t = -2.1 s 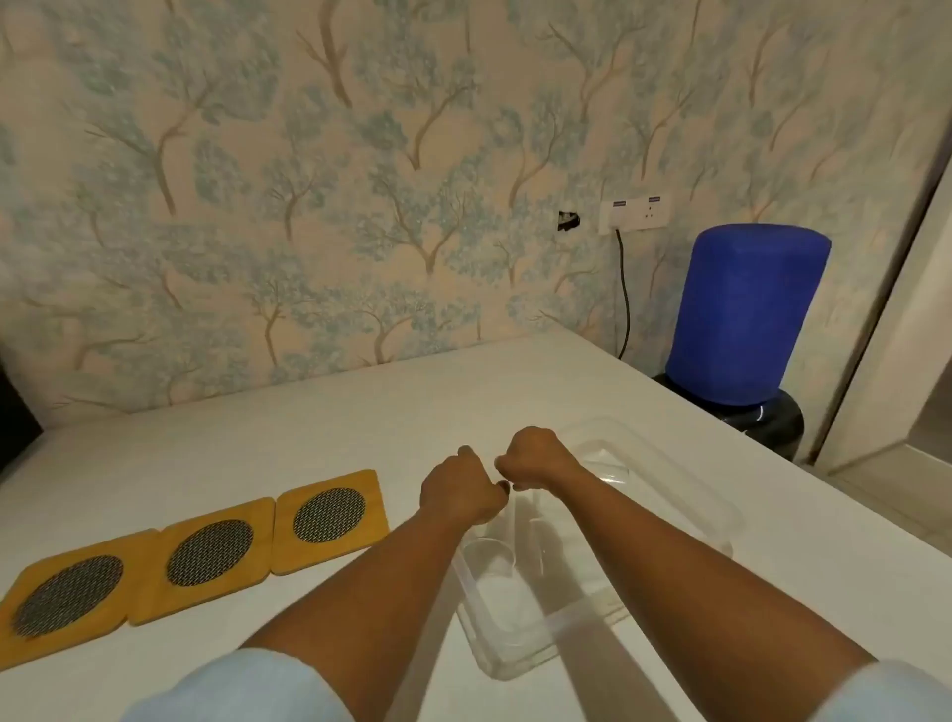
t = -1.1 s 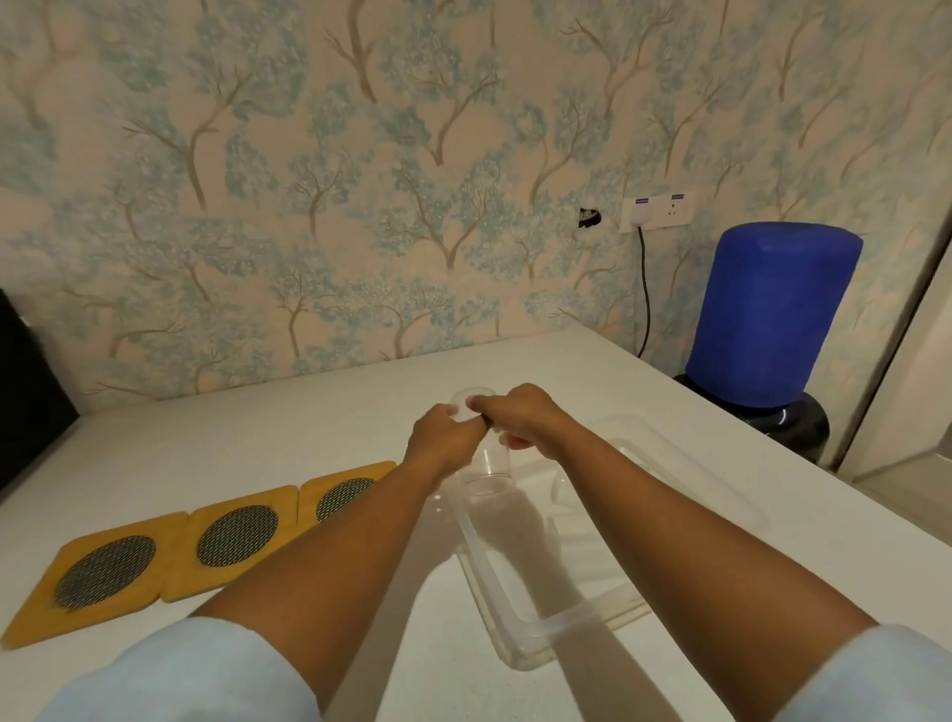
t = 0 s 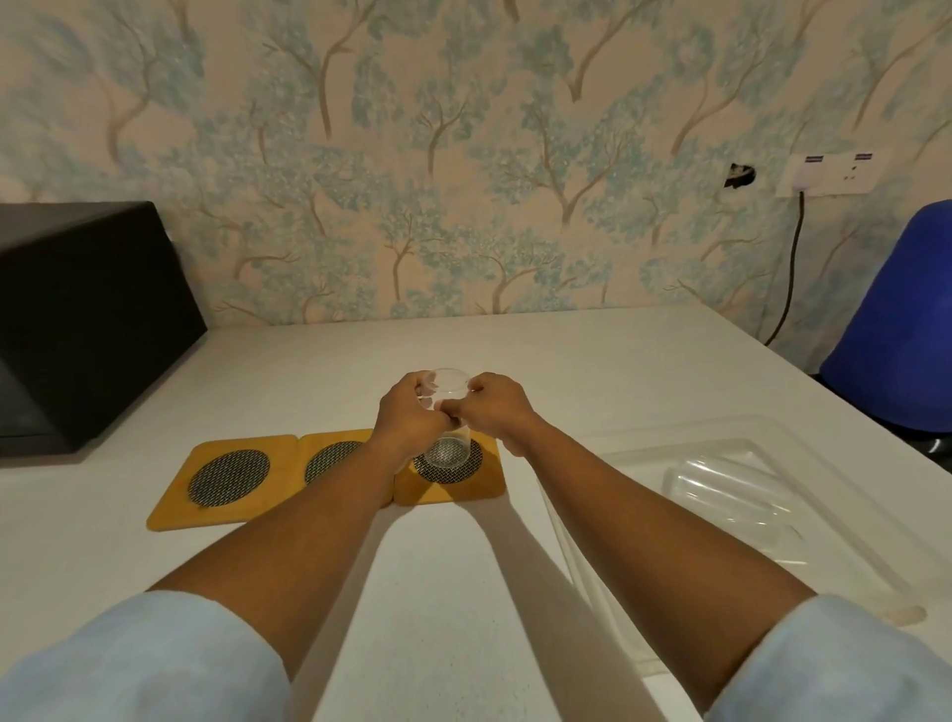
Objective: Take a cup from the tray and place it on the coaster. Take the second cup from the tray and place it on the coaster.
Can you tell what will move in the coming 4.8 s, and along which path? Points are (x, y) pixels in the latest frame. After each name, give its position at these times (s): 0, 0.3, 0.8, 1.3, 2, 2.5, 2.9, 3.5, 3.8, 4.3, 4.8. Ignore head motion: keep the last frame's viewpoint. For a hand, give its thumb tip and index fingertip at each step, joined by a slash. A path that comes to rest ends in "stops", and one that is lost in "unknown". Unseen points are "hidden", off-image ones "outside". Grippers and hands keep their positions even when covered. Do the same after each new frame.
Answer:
clear plastic cup: (748, 536) (748, 536) (748, 536) (725, 539) (695, 544) (674, 506) (635, 440) (426, 410) (353, 421) (327, 431) (324, 439)
left hand: (458, 423)/(434, 377) (456, 432)/(430, 383) (464, 428)/(413, 363) (538, 413)/(516, 367) (710, 587)/(685, 506) (688, 529)/(672, 469) (630, 404)/(608, 386) (429, 364)/(434, 358) (368, 381)/(368, 359) (336, 415)/(318, 374) (333, 429)/(314, 390)
right hand: (439, 405)/(459, 402) (438, 415)/(460, 404) (440, 415)/(473, 398) (536, 401)/(552, 407) (722, 578)/(704, 519) (698, 546)/(686, 475) (617, 435)/(626, 404) (404, 399)/(437, 372) (334, 416)/(372, 375) (310, 442)/(338, 396) (309, 452)/(330, 411)

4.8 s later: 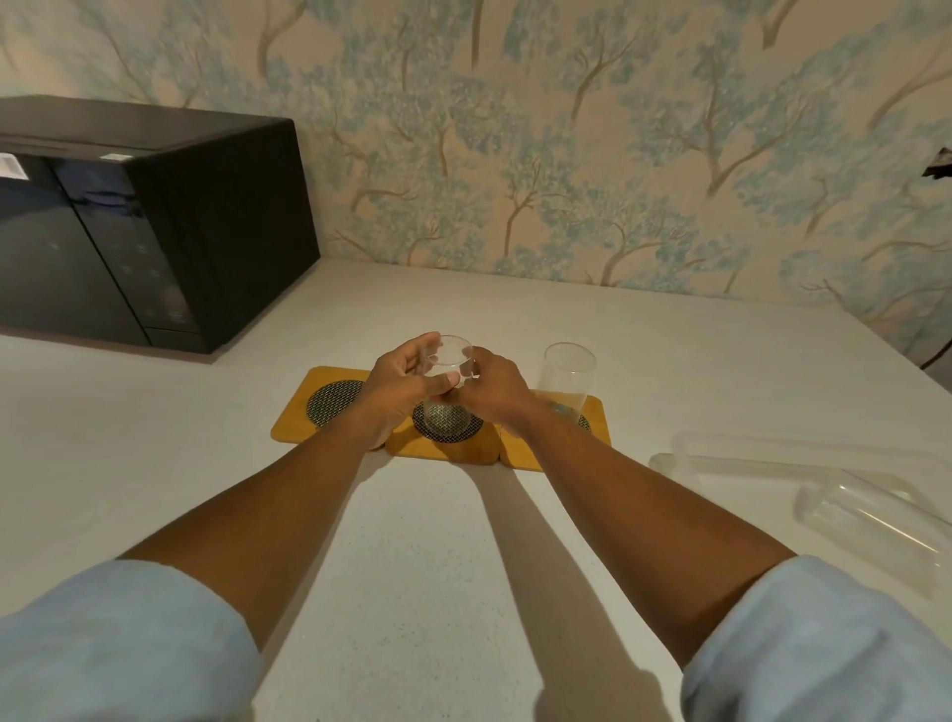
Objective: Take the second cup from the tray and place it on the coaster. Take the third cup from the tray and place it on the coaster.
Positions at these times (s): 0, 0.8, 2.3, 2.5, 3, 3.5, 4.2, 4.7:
clear plastic cup: (878, 527) (878, 527) (839, 511) (837, 504) (829, 435) (678, 384) (416, 340) (343, 350)
left hand: (458, 378)/(439, 336) (484, 316)/(477, 291) (856, 492)/(835, 507) (859, 485)/(826, 499) (879, 397)/(829, 422) (728, 338)/(699, 340) (443, 291)/(440, 291) (358, 321)/(343, 293)
right hand: (431, 397)/(451, 360) (482, 336)/(507, 319) (866, 537)/(881, 492) (856, 526)/(873, 491) (844, 433)/(841, 416) (686, 360)/(685, 368) (403, 313)/(442, 291) (318, 340)/(367, 302)

